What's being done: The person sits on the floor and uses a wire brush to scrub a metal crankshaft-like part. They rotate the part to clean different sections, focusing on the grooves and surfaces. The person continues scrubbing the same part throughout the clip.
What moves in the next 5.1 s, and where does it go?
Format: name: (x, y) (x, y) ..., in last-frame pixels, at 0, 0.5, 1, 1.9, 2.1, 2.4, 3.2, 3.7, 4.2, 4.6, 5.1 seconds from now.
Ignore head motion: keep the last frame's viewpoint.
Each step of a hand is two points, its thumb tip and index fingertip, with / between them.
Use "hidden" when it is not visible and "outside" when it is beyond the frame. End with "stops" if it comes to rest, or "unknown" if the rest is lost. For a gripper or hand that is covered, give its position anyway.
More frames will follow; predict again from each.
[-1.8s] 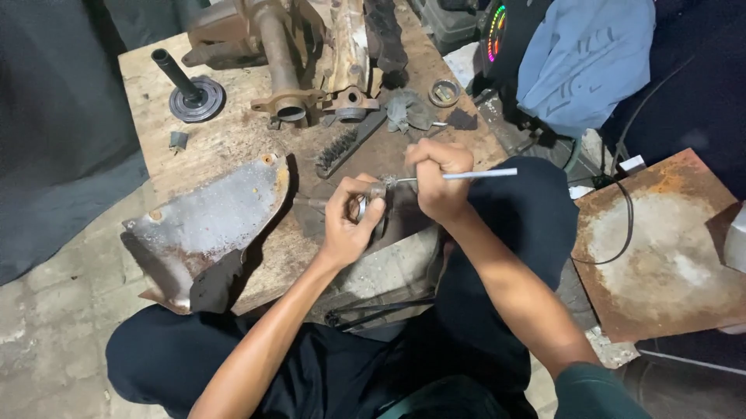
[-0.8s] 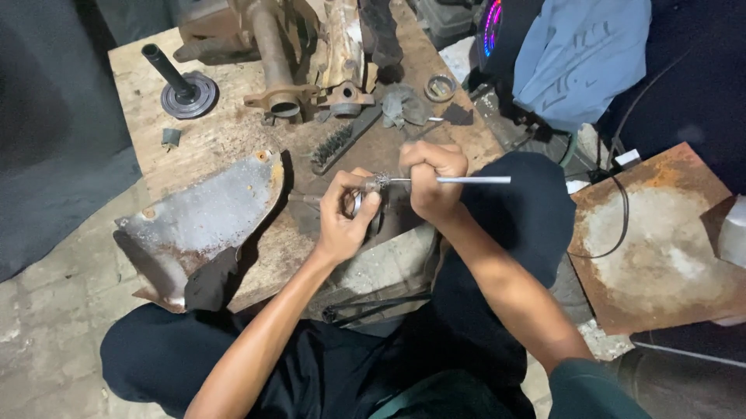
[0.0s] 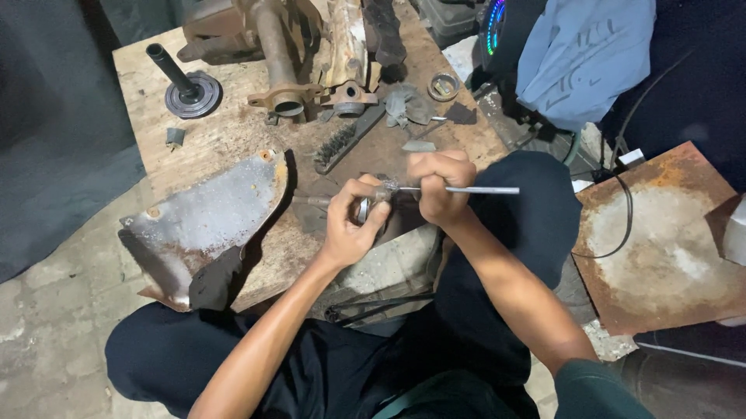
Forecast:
small wire brush with white handle: (450, 190) (453, 194) (452, 194) (454, 204) (456, 187) (468, 151) (394, 178) (417, 152) (400, 156) (405, 168) (407, 181)
metal crankshaft with connecting rod: (365, 205) (364, 201) (362, 200) (365, 207) (368, 209) (366, 209) (351, 212) (352, 208) stops
left hand: (388, 202)/(382, 202) (386, 191)/(382, 193) (382, 190)/(381, 191) (384, 200)/(381, 202) (386, 202)/(385, 202) (384, 197)/(383, 202) (376, 217)/(364, 213) (371, 205)/(364, 200) (368, 202)/(359, 197) stops
right hand: (417, 165)/(416, 192) (416, 161)/(417, 197) (423, 166)/(413, 189) (418, 174)/(405, 192) (429, 158)/(421, 178) (426, 134)/(433, 126) (355, 201)/(357, 199) (384, 170)/(384, 177) (371, 182)/(367, 182) (372, 182)/(371, 185) (372, 190)/(374, 191)

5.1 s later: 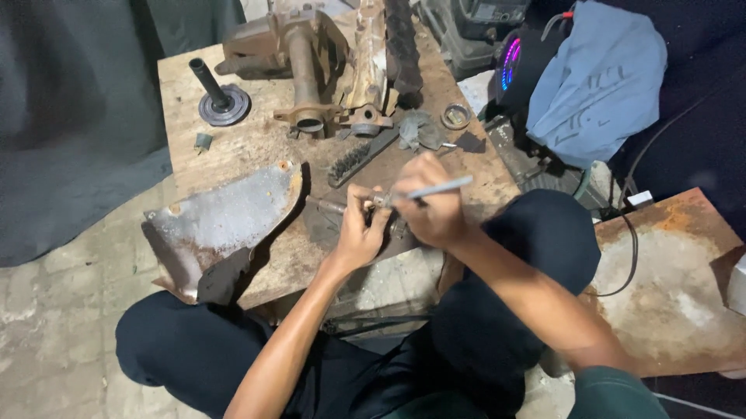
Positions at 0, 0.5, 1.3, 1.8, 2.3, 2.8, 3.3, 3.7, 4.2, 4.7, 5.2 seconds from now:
small wire brush with white handle: (427, 191) (430, 174) (428, 182) (443, 176) (439, 179) (444, 179) (441, 200) (436, 214) (445, 213) stops
right hand: (393, 195)/(395, 198) (401, 183)/(399, 184) (397, 189)/(394, 196) (416, 192)/(404, 200) (409, 187)/(398, 199) (404, 179)/(402, 183) (407, 194)/(410, 206) (402, 208)/(398, 210) (420, 199)/(412, 206) (419, 210)/(412, 210) (419, 207)/(413, 207)

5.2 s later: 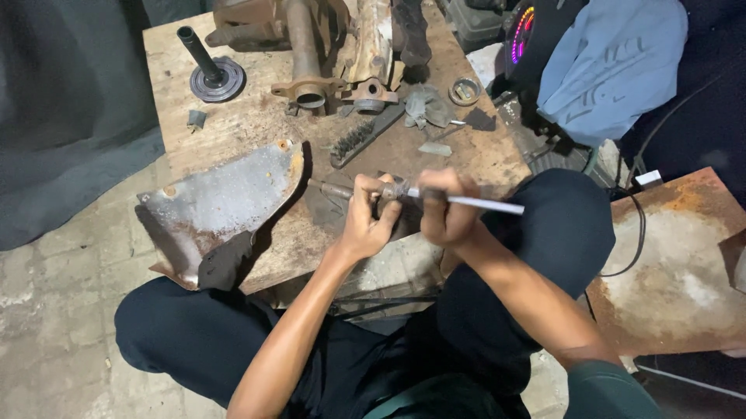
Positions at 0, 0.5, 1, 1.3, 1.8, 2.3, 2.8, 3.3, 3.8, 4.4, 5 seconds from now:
small wire brush with white handle: (457, 199) (461, 199) (478, 191) (445, 207) (439, 223) (440, 222) (448, 226) (460, 196) (461, 174) (473, 197) (492, 172)
left hand: (396, 198)/(389, 196) (399, 198)/(390, 197) (410, 207)/(389, 196) (409, 216)/(389, 193) (399, 201)/(385, 195) (399, 204)/(389, 197) (405, 205)/(390, 200) (402, 197)/(389, 196) (398, 201)/(388, 194) (401, 198)/(382, 196) (403, 198)/(385, 199)
right hand: (428, 193)/(420, 192) (442, 198)/(425, 195) (477, 164)/(443, 183) (441, 181)/(425, 198) (436, 205)/(425, 218) (440, 200)/(423, 218) (436, 204)/(425, 222) (437, 169)/(440, 196) (453, 156)/(440, 164) (451, 195)/(425, 203) (443, 168)/(448, 203)

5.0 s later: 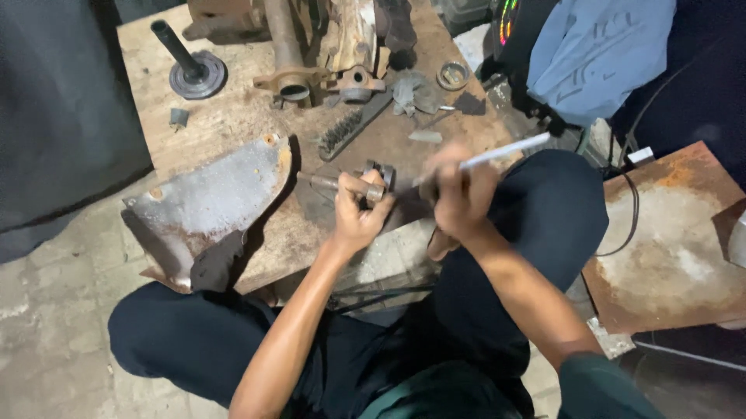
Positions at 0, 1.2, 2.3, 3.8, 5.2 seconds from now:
small wire brush with white handle: (480, 159) (438, 178) (470, 132) (447, 168) (448, 189)
right hand: (431, 158)/(437, 193) (409, 177)/(402, 189) (446, 133)/(423, 157) (431, 162)/(409, 176) (423, 173)/(408, 194)

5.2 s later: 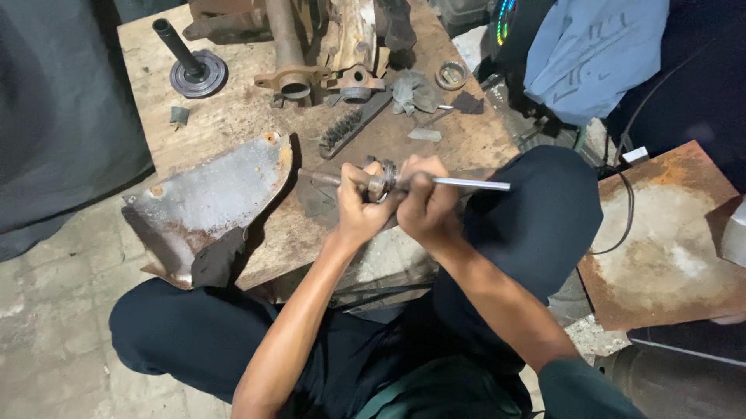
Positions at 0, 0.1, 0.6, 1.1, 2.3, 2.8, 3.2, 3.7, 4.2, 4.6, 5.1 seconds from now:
small wire brush with white handle: (444, 180) (442, 172) (440, 175) (439, 179) (451, 182) (448, 196) (445, 198) (443, 205) (444, 188) (444, 208) (444, 198)
right hand: (419, 164)/(404, 187) (428, 162)/(409, 177) (420, 162)/(403, 176) (423, 165)/(406, 184) (438, 170)/(412, 181) (438, 191)/(413, 194) (436, 173)/(413, 186) (426, 200)/(407, 195) (422, 167)/(412, 188) (428, 191)/(407, 200) (425, 181)/(409, 199)

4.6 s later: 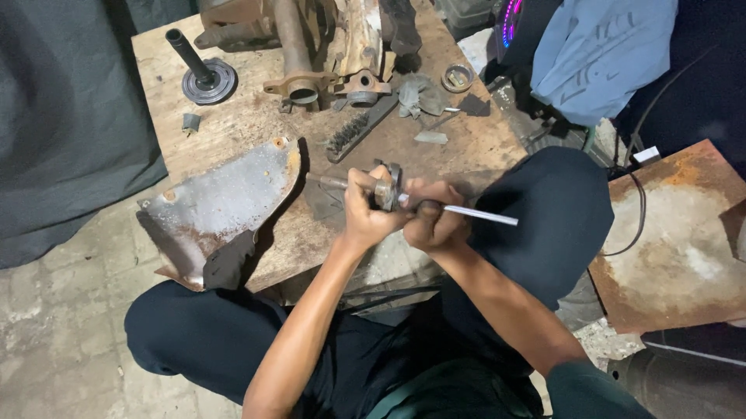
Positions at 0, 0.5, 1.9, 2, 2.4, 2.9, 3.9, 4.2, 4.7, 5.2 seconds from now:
small wire brush with white handle: (450, 208) (450, 198) (491, 171) (492, 153) (455, 164) (437, 192) (455, 154) (461, 140) (434, 164) (445, 161)
left hand: (416, 193)/(381, 193) (413, 186)/(378, 187) (395, 178)/(385, 175) (396, 177)/(386, 172) (407, 181)/(388, 168) (413, 189)/(387, 172) (402, 188)/(390, 187) (395, 191)/(383, 187) (401, 190)/(390, 191) (403, 196)/(394, 194)
right hand: (434, 192)/(413, 201) (431, 182)/(414, 199) (485, 139)/(451, 152) (476, 124)/(451, 139) (435, 137)/(428, 165) (420, 163)/(414, 186) (415, 146)/(418, 131) (425, 150)/(411, 154) (393, 179)/(393, 182) (404, 168)/(397, 173)

